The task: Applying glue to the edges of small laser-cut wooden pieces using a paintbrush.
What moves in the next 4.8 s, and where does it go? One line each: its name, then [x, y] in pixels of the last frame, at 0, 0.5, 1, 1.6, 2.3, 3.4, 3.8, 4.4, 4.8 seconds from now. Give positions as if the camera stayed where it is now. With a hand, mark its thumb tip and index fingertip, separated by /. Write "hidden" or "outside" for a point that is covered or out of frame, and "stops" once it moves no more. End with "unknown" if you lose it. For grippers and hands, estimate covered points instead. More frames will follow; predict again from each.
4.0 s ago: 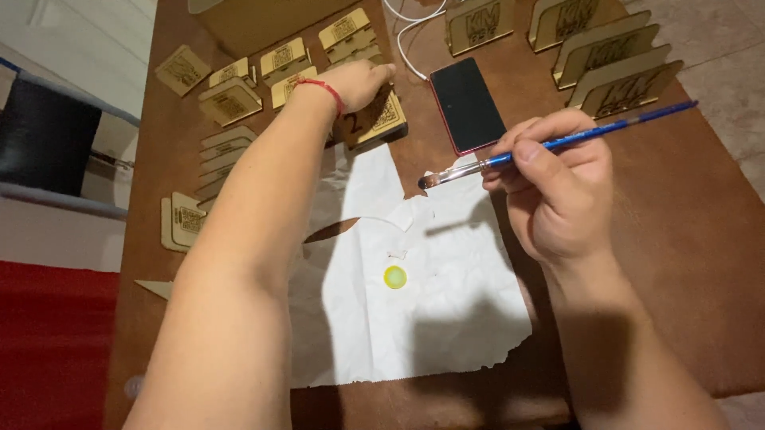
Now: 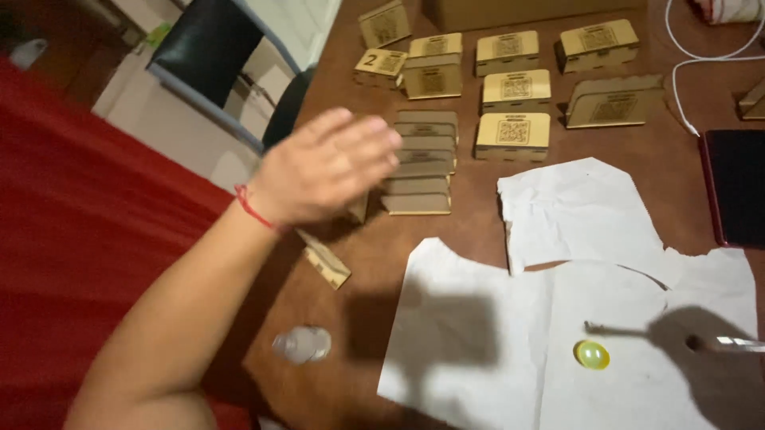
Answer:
wooden QR stand number 3: [417, 195] [417, 195] [417, 195] [417, 195] [417, 195] [417, 195] [405, 202] [422, 224] [490, 334]
left hand: [376, 175]/[403, 160] outside outside outside [442, 367]/[446, 362] [354, 245]/[386, 209] [365, 225]/[378, 220] [414, 259]/[413, 262] [494, 414]/[490, 354]

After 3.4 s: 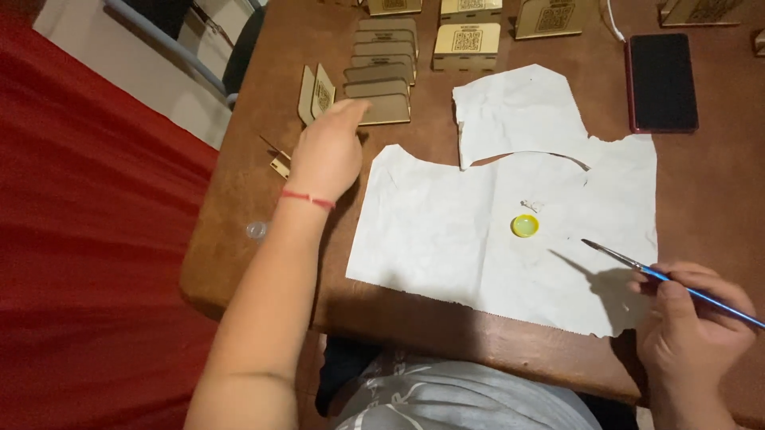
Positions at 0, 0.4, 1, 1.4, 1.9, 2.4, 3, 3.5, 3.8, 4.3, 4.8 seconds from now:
blue paintbrush: [691, 293] [686, 291] [685, 290] [693, 294] [689, 294] [677, 325] [654, 253] [599, 219] [597, 210] [643, 214] [621, 239]
wooden QR stand number 3: [381, 105] [386, 108] [400, 123] [457, 204] [462, 221] [474, 262] [535, 214] [515, 182] [513, 180] [485, 176] [496, 177]
left hand: [338, 138]/[368, 107] [349, 129]/[361, 128] [394, 157]/[393, 162] [458, 261]/[457, 223] [440, 246]/[424, 245] [455, 280]/[482, 287] [525, 248]/[531, 198] [513, 212]/[508, 142] [499, 203]/[511, 201] [480, 182]/[494, 172] [485, 192]/[507, 192]
right hand: [665, 278]/[678, 283] [663, 278]/[670, 285] [654, 272]/[651, 281] [648, 274]/[653, 279] [646, 276]/[654, 278] [647, 306]/[624, 291] [575, 252]/[634, 238] [548, 196]/[586, 206] [546, 188]/[587, 197] [613, 197]/[622, 184] [576, 230]/[575, 229]

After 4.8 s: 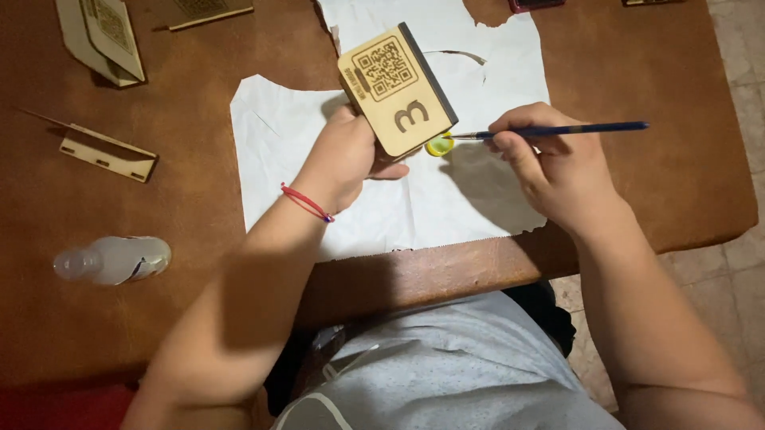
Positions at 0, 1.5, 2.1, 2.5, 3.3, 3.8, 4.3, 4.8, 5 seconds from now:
blue paintbrush: [544, 130] [557, 107] [529, 90] [545, 121] [532, 129] [536, 124] [519, 125] [501, 156] [508, 146]
wooden QR stand number 3: [397, 92] [387, 86] [384, 99] [386, 100] [397, 115] [403, 118] [409, 124] stops
left hand: [392, 114]/[414, 108] [382, 117]/[398, 123] [368, 105]/[387, 104] [386, 105]/[405, 103] [394, 120]/[397, 137] [396, 124]/[392, 144] [387, 129]/[376, 146] [393, 124]/[389, 149] [395, 123]/[388, 150]
right hand: [499, 133]/[496, 132] [568, 86]/[553, 110] [470, 79]/[462, 75] [489, 110]/[488, 102] [457, 138]/[454, 134] [455, 134]/[457, 122] [448, 129]/[453, 121] [438, 153]/[433, 142] [443, 134]/[441, 130]

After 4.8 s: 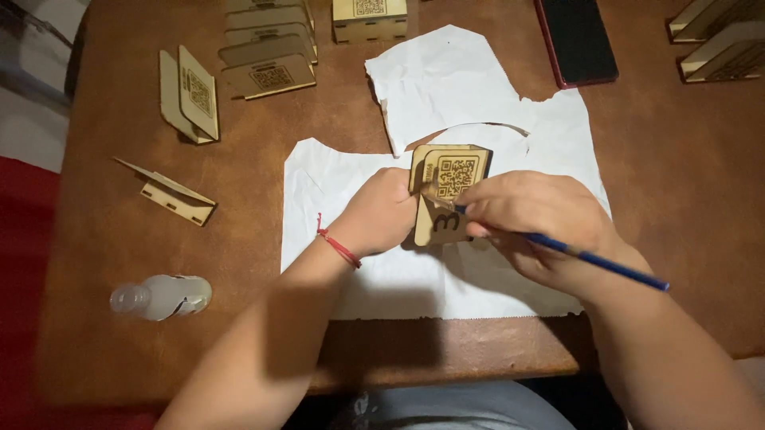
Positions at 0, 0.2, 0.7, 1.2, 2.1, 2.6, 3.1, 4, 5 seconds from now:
blue paintbrush: [540, 239] [548, 231] [563, 228] [567, 168] [542, 138] [545, 133] [565, 129] [607, 180] [606, 196]
wooden QR stand number 3: [451, 195] [451, 195] [451, 198] [428, 176] [442, 184] [440, 185] [431, 184] [437, 186] [446, 194]
left hand: [432, 192]/[426, 215] [434, 192]/[425, 216] [415, 200]/[414, 217] [428, 188]/[450, 188] [431, 197]/[452, 191] [441, 190]/[465, 186] [433, 186]/[458, 195] [444, 192]/[462, 188] [452, 196]/[473, 197]
right hand: [473, 230]/[467, 217] [477, 212]/[477, 208] [479, 237]/[478, 228] [516, 191]/[521, 193] [503, 172]/[509, 181] [514, 145]/[522, 161] [563, 116]/[566, 124] [522, 191]/[521, 187] [524, 172]/[525, 179]

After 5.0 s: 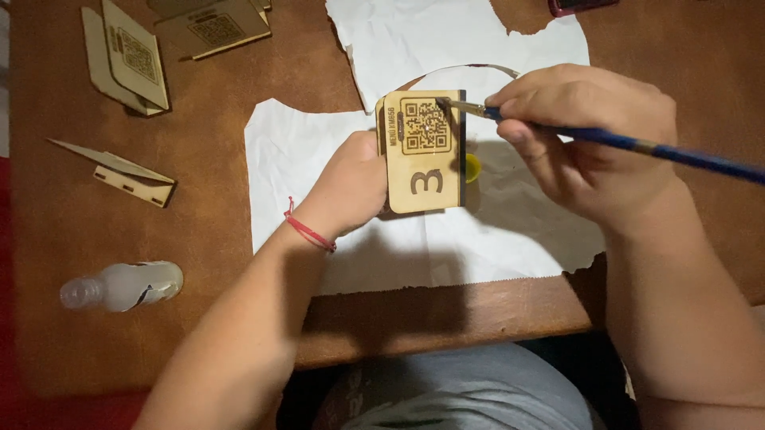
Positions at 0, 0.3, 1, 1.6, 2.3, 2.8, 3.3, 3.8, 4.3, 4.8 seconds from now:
blue paintbrush: [604, 137] [605, 145] [625, 85] [626, 109] [609, 160] [565, 232] [604, 177] [570, 201] [583, 163] [568, 177]
wooden QR stand number 3: [423, 150] [424, 151] [429, 158] [431, 164] [439, 176] [436, 175] [439, 179] [435, 181] [442, 183] [429, 169]
left hand: [429, 152]/[454, 151] [433, 156]/[450, 155] [419, 162]/[445, 175] [430, 165]/[456, 166] [431, 176]/[428, 204] [436, 165]/[421, 198] [416, 181]/[401, 204] [415, 183]/[402, 205] [421, 179]/[394, 202] [422, 170]/[428, 190]
right hand: [505, 115]/[507, 124] [487, 156]/[496, 162] [553, 68]/[559, 76] [559, 82]/[586, 112] [492, 128]/[531, 169] [465, 166]/[490, 190] [534, 113]/[535, 148] [473, 149]/[493, 175] [488, 118]/[513, 155] [465, 152]/[493, 167]

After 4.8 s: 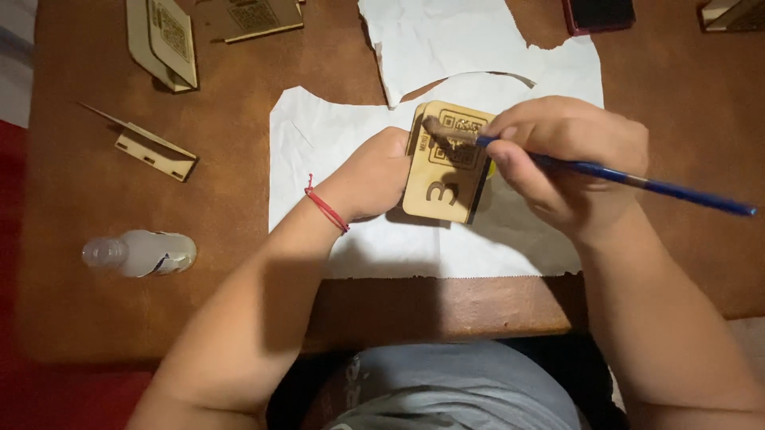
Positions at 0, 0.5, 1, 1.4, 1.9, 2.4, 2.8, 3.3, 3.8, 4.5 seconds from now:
blue paintbrush: [588, 168] [632, 118] [611, 107] [549, 207] [588, 150] [597, 130] [573, 182] [613, 130] [627, 108] [606, 115]
left hand: [441, 163]/[445, 183] [449, 157]/[476, 161] [439, 158]/[421, 179] [434, 159]/[436, 178] [449, 154]/[428, 184] [444, 162]/[420, 184] [439, 166]/[417, 183] [443, 168]/[419, 187] [455, 159]/[464, 178] [444, 163]/[441, 190]
right hand: [494, 140]/[517, 158] [542, 86]/[558, 125] [567, 73]/[562, 101] [462, 162]/[475, 182] [486, 123]/[506, 158] [494, 95]/[520, 124] [483, 130]/[486, 152] [521, 87]/[533, 118] [519, 99]/[534, 95] [504, 110]/[518, 115]

